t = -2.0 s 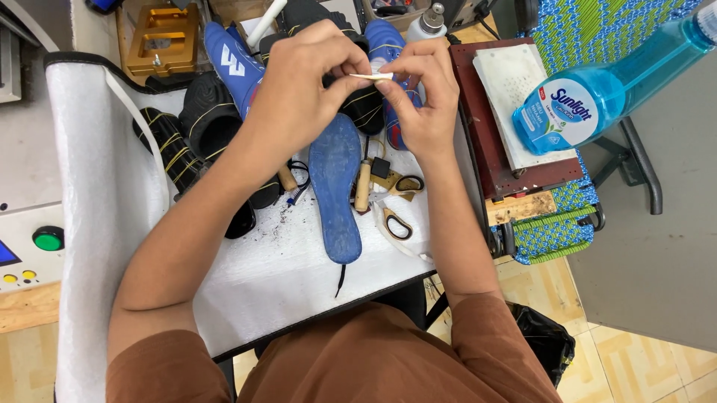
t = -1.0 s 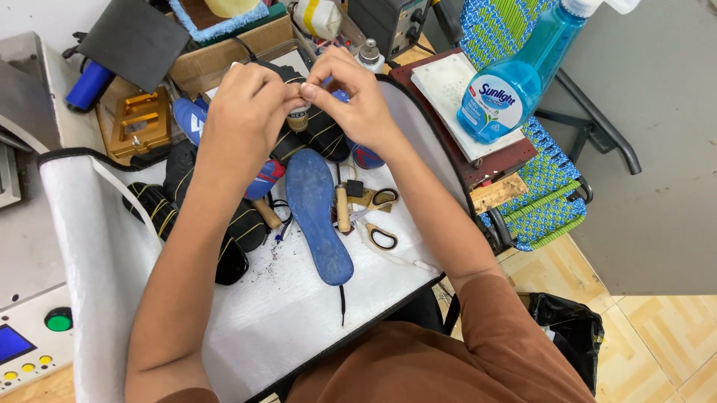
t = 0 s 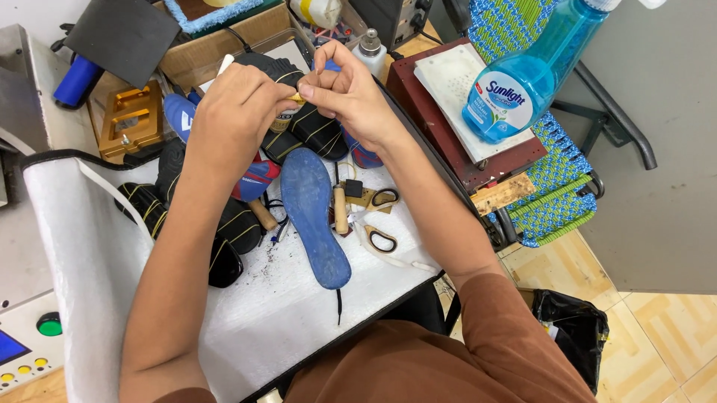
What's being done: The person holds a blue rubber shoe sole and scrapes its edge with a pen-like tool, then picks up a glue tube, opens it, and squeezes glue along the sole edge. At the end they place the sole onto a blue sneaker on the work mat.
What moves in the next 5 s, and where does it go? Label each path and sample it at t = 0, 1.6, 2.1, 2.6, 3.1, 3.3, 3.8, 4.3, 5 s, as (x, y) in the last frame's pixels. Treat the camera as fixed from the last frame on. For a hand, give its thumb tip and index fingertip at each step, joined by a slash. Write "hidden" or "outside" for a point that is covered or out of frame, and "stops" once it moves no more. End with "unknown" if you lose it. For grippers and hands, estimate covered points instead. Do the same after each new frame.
yellow and white glue tube: (285, 114) (277, 120) (277, 118) (258, 99) (271, 116) (275, 116) (279, 113) (284, 112) (281, 124)
left hand: (295, 97)/(286, 93) (277, 105)/(268, 105) (279, 102)/(270, 103) (253, 80)/(242, 82) (271, 98)/(260, 93) (275, 98)/(264, 94) (280, 109)/(268, 98) (280, 103)/(270, 104) (276, 133)/(274, 129)

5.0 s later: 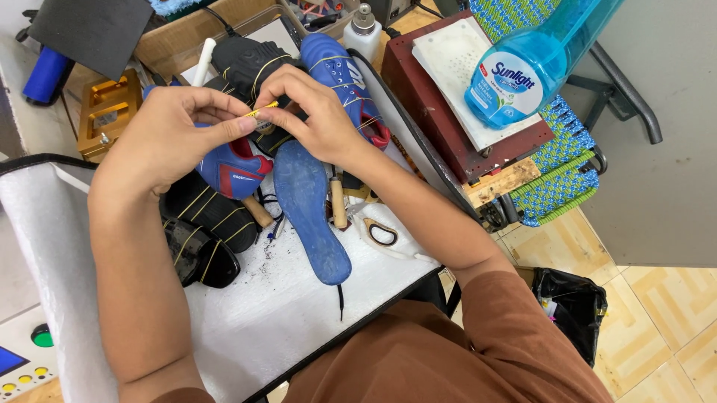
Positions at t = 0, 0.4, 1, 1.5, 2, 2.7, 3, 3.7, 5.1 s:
yellow and white glue tube: (262, 115) (244, 132) (246, 118) (245, 124) (256, 131) (253, 97) (254, 100) (278, 114) (313, 97)
left hand: (257, 126)/(255, 121) (249, 132)/(249, 139) (242, 105)/(239, 109) (242, 92)/(236, 102) (245, 91)/(253, 93) (247, 86)/(241, 88) (251, 89)/(246, 97) (264, 110)/(273, 104) unknown
right hand: (257, 112)/(261, 108) (247, 123)/(252, 122) (252, 99)/(254, 100) (256, 96)/(255, 98) (260, 81)/(261, 96) (251, 97)/(250, 87) (254, 97)/(255, 93) unknown

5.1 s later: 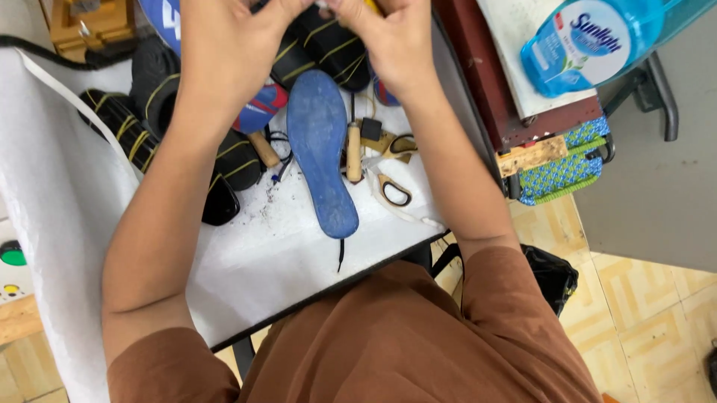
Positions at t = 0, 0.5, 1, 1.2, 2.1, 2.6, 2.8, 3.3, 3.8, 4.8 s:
yellow and white glue tube: (361, 6) (358, 6) (355, 6) outside (305, 32) (311, 20) (311, 15) outside outside outside
thin yellow rubber band: (363, 107) (363, 107) hidden hidden outside outside outside outside outside outside

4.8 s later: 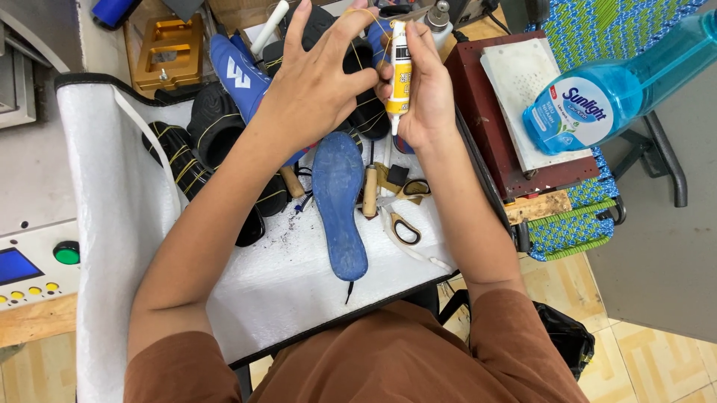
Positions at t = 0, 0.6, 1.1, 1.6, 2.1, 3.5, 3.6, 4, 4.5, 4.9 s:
yellow and white glue tube: (400, 72) (385, 93) (389, 99) (375, 87) (378, 80) (385, 85) (382, 76) (375, 79) (390, 137) (368, 101)
thin yellow rubber band: (374, 39) (369, 51) (383, 67) hidden hidden (348, 57) (352, 57) (348, 64) hidden hidden
left hand: (354, 79)/(362, 83) (346, 100)/(347, 105) (370, 84)/(357, 124) (366, 58)/(363, 88) (362, 49)/(332, 68) (339, 35)/(366, 49) (342, 34)/(373, 45) (334, 35)/(361, 53) (371, 123)/(375, 120) (370, 69)/(368, 59)
right hand: (410, 26)/(404, 33) (370, 54)/(360, 66) (386, 65)/(368, 114) (413, 40)/(360, 65) (380, 45)/(373, 66) (385, 57)/(395, 62) (377, 56)/(393, 60) (360, 80)/(378, 69) (365, 104)/(355, 121) (375, 48)/(347, 73)

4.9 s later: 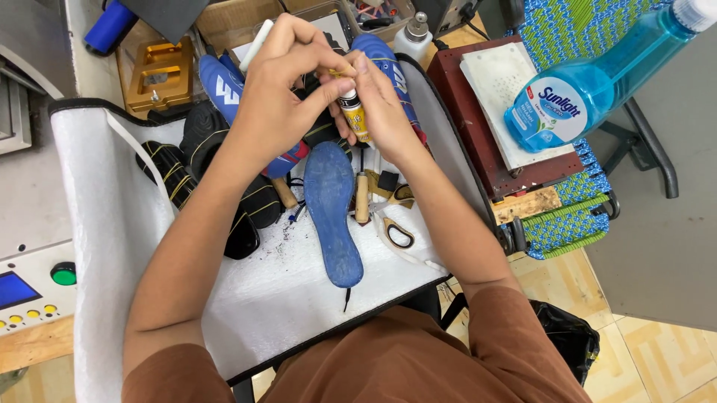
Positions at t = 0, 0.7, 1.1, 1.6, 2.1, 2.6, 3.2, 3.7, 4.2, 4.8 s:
yellow and white glue tube: (352, 109) (370, 97) (366, 99) (371, 108) (364, 134) (372, 138) (376, 91) (354, 71) (337, 84) (361, 96)
left hand: (351, 78)/(348, 69) (353, 83)/(361, 80) (337, 99)/(337, 96) (334, 94)/(346, 92) (340, 124)/(348, 127) (350, 155)/(329, 138) (356, 87)/(345, 85) (334, 77)/(337, 89) (328, 91)/(332, 96) (325, 63)/(333, 46)
right hand: (355, 58)/(331, 83) (372, 51)/(363, 62) (362, 54)/(348, 71) (357, 57)/(348, 80) (350, 98)/(347, 124) (364, 95)/(336, 138) (386, 47)/(358, 72) (355, 72)/(353, 56) (353, 86)/(331, 58) (385, 51)/(329, 30)

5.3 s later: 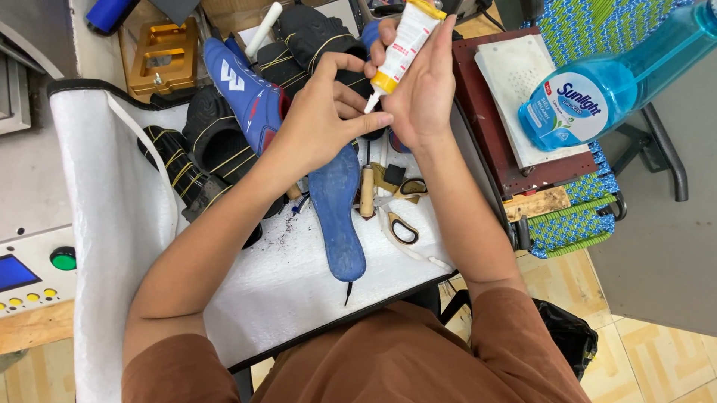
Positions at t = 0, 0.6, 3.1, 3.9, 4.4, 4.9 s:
yellow and white glue tube: (406, 47) (333, 51) (423, 172) (419, 161) stops
blue rubber shoe sole: (336, 205) (336, 205) (336, 205) (336, 205) (330, 196) (275, 99)
left hand: (391, 121)/(365, 75) (288, 13)/(295, 11) (364, 148)/(357, 126) (297, 121)/(287, 127) (328, 139)/(319, 130) unknown
right hand: (451, 20)/(403, 14) (342, 69)/(343, 35) (428, 173)/(442, 162) (374, 167)/(376, 166) (377, 167)/(376, 159) (280, 105)/(272, 84)

